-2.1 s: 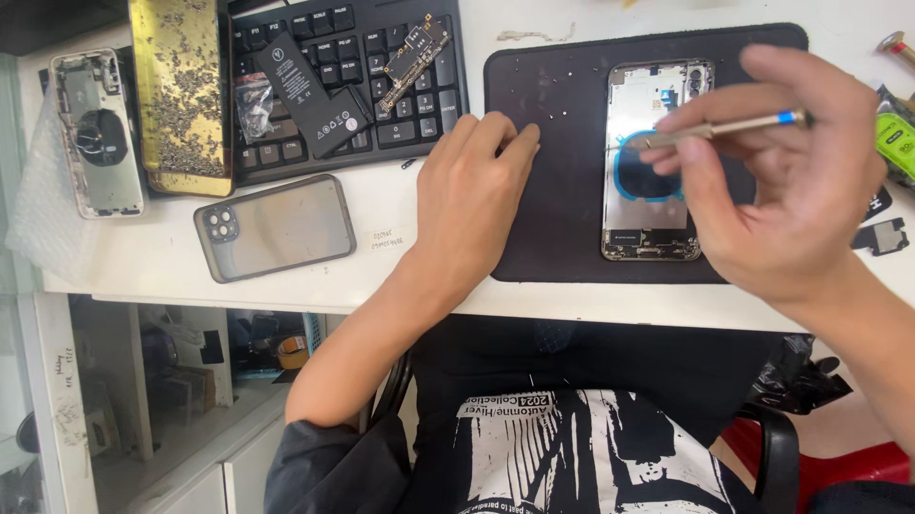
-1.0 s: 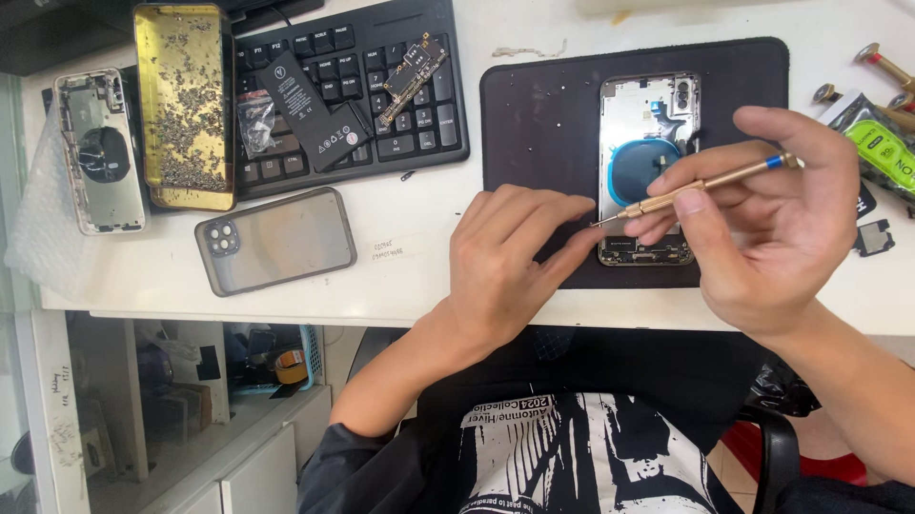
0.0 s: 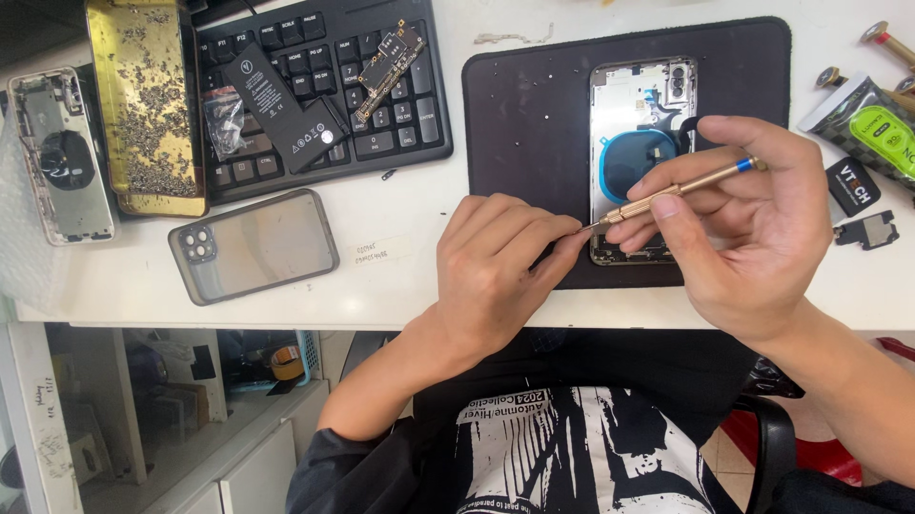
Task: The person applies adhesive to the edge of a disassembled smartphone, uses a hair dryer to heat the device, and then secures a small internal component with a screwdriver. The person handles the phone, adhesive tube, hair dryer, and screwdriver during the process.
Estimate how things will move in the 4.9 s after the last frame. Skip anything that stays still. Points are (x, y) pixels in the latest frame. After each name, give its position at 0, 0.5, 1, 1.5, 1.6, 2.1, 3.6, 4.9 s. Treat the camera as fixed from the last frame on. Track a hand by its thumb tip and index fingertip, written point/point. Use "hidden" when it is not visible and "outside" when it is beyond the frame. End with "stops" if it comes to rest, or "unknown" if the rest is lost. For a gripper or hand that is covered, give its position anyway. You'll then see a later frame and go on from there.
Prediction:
gold screwdriver with blue band: (675, 191) (736, 219) (690, 275) (679, 269) (678, 268) (663, 265) (648, 259) (842, 205)
left hand: (583, 234)/(572, 228) (600, 266)/(586, 219) (594, 279)/(604, 256) (587, 280)/(604, 259) (587, 280)/(605, 259) (587, 283)/(607, 259) (584, 282)/(600, 259) (583, 283)/(594, 262)
right hand: (666, 192)/(707, 120) (709, 229)/(797, 157) (672, 284)/(717, 244) (672, 280)/(711, 237) (672, 277)/(708, 236) (665, 282)/(667, 271) (655, 284)/(657, 272) (867, 201)/(873, 188)

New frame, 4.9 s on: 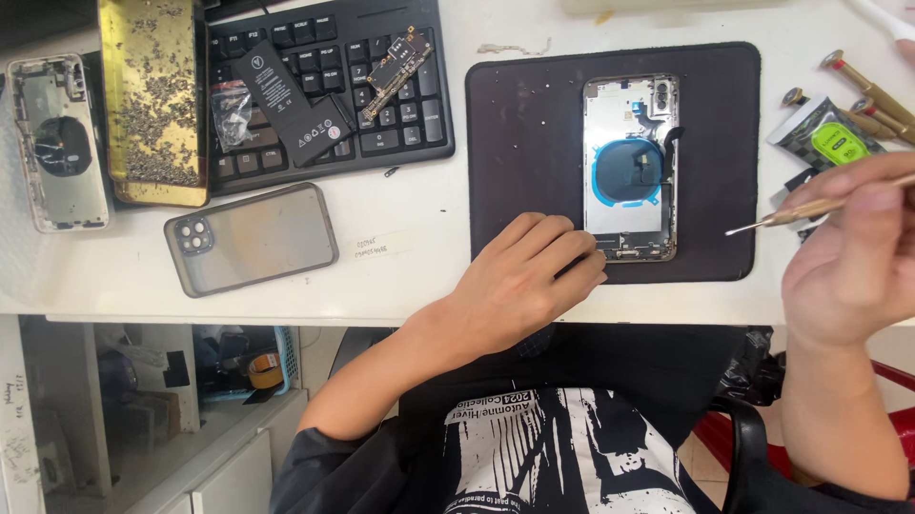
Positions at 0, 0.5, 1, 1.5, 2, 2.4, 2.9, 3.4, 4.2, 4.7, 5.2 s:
gold screwdriver with blue band: (822, 207) (867, 239) (842, 267) (680, 235) (673, 230) (675, 231) (772, 205) (751, 112) (603, 81) (691, 204) (695, 206)
small black and grey speaker module: hidden (822, 235) (797, 266) (646, 243) (641, 243) (643, 241) (706, 236) (733, 219) stops
right hand: (844, 203)/(849, 191) (836, 258)/(854, 219) (785, 290)/(815, 250) (657, 277)/(666, 229) (654, 271)/(657, 228) (653, 264)/(654, 231) (716, 236)/(723, 234) (830, 83)/(736, 108) (586, 92)/(622, 18) (659, 209)/(735, 117) (670, 210)/(742, 127)

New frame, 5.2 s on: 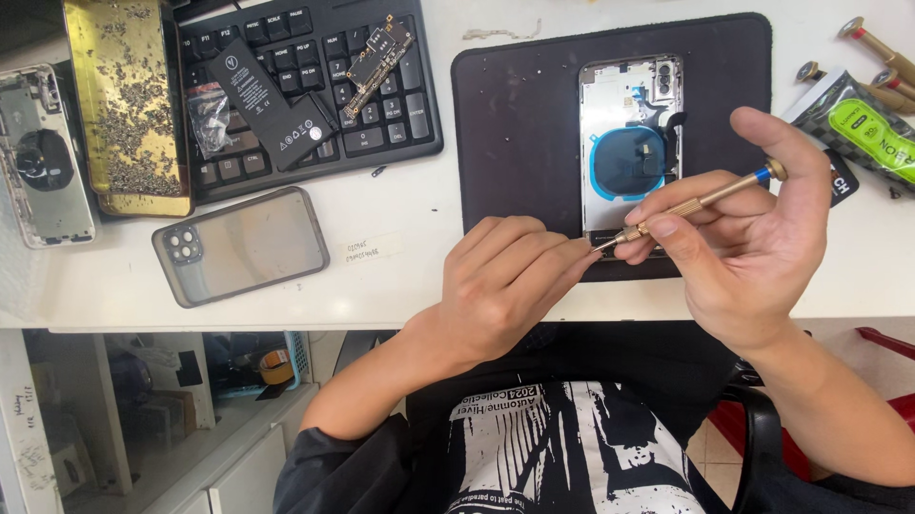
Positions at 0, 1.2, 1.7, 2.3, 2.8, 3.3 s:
gold screwdriver with blue band: (692, 204) (670, 212) (700, 254) (691, 250) (641, 251) (654, 254)
left hand: (588, 258)/(581, 245) (596, 260)/(585, 237) (619, 274)/(618, 233) (614, 273)/(615, 228) (610, 272)/(610, 238) (599, 279)/(617, 248)
right hand: (666, 209)/(740, 119) (645, 219)/(719, 139) (670, 262)/(745, 214) (659, 258)/(720, 213) (660, 284)/(660, 257) (659, 276)/(663, 255)

